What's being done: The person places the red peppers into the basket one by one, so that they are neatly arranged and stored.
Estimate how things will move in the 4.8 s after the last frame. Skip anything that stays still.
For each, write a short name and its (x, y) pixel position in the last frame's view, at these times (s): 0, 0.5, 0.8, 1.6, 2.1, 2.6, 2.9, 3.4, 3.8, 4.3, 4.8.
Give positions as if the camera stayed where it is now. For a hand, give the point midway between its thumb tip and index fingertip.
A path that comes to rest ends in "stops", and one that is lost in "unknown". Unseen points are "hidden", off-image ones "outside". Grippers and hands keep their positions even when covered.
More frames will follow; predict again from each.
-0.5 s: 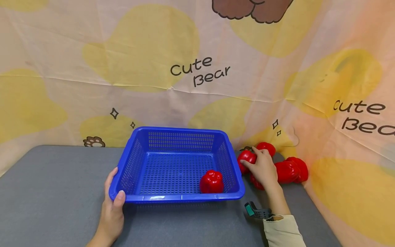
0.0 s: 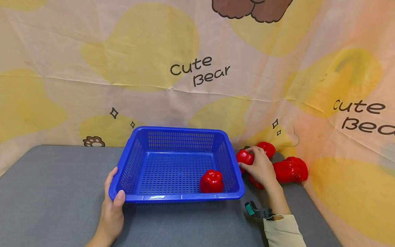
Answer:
red bell pepper: (245, 158) (244, 158) (244, 158) (243, 157) (244, 152) (247, 149) (247, 147) (242, 145) (225, 151) (216, 155) (215, 156)
right hand: (242, 158) (240, 155) (238, 157) (236, 155) (240, 148) (244, 143) (244, 141) (237, 140) (221, 146) (210, 151) (208, 152)

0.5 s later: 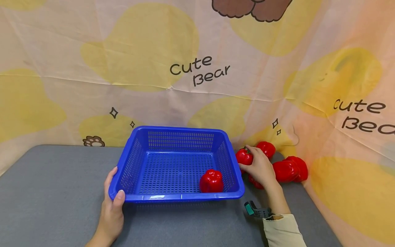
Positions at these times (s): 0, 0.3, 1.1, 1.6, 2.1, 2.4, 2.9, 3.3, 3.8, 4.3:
red bell pepper: (244, 158) (244, 158) (243, 156) (244, 151) (247, 148) (247, 146) (242, 144) (225, 151) (216, 155) (215, 156)
right hand: (240, 155) (238, 156) (236, 154) (240, 148) (244, 143) (244, 141) (237, 140) (221, 146) (210, 151) (208, 152)

